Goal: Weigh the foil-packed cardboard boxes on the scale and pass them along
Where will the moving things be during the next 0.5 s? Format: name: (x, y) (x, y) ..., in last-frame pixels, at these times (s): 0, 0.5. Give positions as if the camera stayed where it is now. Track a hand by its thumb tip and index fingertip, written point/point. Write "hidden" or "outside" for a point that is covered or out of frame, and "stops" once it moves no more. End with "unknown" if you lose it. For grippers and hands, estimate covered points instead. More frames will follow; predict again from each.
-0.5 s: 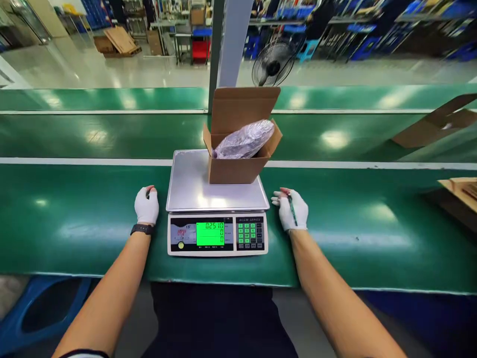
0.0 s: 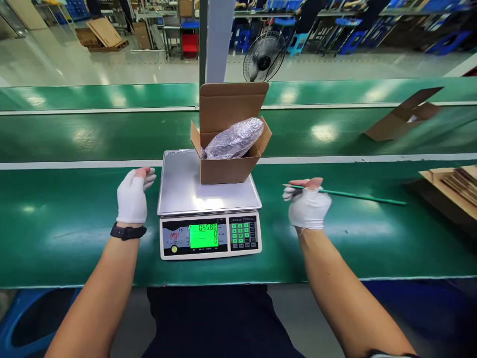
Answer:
open cardboard box with foil pack: (230, 143) (222, 150)
green pencil: (344, 194) (289, 109)
right hand: (321, 177)/(290, 185) (211, 133)/(216, 148)

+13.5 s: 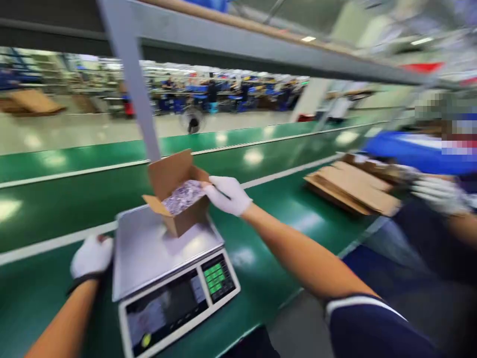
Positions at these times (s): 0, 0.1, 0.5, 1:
open cardboard box with foil pack: (180, 198) (164, 212) (158, 216) (158, 216)
green pencil: (221, 193) (242, 204) (249, 239) (260, 205)
right hand: (201, 186)/(209, 194) (204, 193)/(204, 199) (229, 225)/(227, 223) (220, 210)/(215, 221)

